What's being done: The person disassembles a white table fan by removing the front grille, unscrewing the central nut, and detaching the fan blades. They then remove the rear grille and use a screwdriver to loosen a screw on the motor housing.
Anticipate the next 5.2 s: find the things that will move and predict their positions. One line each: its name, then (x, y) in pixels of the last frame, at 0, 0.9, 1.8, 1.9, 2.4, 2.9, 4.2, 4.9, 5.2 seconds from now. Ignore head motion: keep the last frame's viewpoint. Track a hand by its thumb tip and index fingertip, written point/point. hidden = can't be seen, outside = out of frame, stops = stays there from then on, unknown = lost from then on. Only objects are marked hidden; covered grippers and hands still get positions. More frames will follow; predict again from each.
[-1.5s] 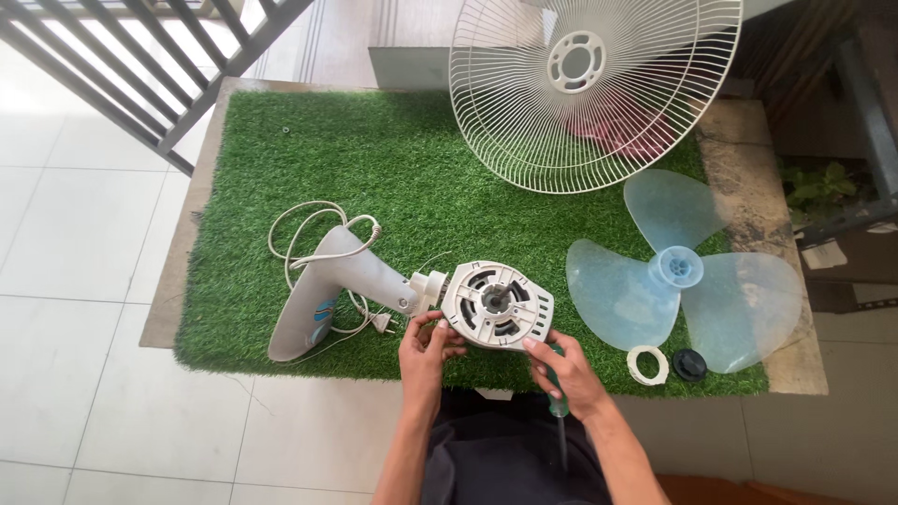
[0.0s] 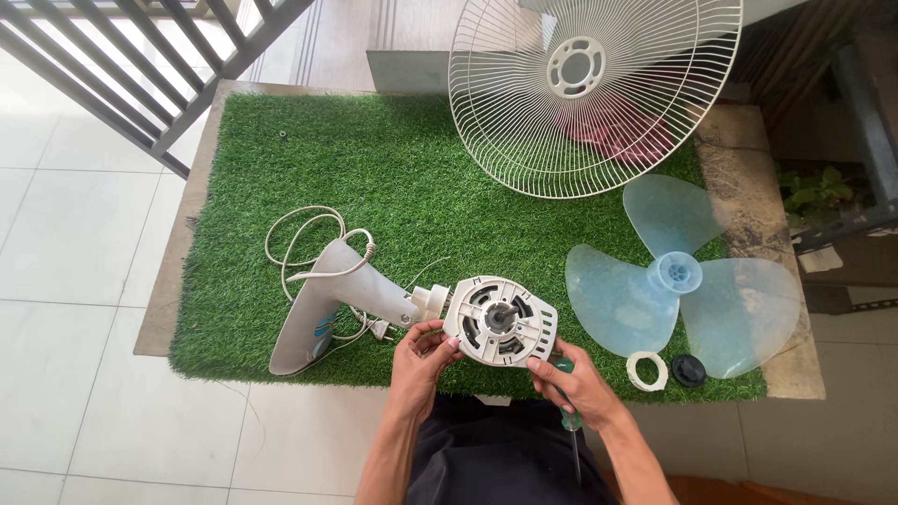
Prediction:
white table fan body with motor housing and cord: (417, 306) (413, 310) (415, 305) (414, 304) (415, 308) (409, 315) (404, 321) stops
green-handled screwdriver: (571, 418) (564, 422) (561, 419) (562, 421) (576, 420) (594, 338) (595, 322) stops
left hand: (452, 340)/(444, 323) (453, 342)/(440, 328) (457, 331)/(438, 320) (457, 333)/(438, 321) (453, 337)/(432, 317) (485, 319)/(484, 295) (458, 289)/(475, 277) (461, 286)/(464, 283) (464, 283)/(470, 280)
right hand: (532, 364)/(526, 359) (531, 368)/(522, 362) (527, 359)/(523, 357) (528, 361)/(523, 358) (540, 356)/(528, 353) (533, 300)/(528, 309) (525, 307)/(528, 308) (522, 311)/(524, 309) (520, 333)/(521, 308)

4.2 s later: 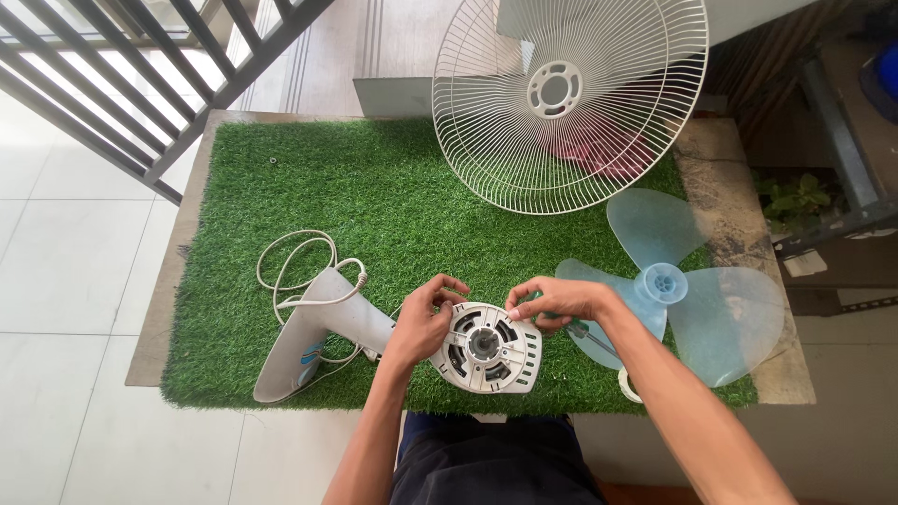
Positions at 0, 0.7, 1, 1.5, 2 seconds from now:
green-handled screwdriver: (581, 331) (577, 328) (575, 327) (575, 333) (576, 356)
right hand: (513, 318)/(516, 320) (510, 322)/(512, 321) (508, 345)/(510, 319) (507, 345)/(509, 318) (519, 338)/(524, 333)

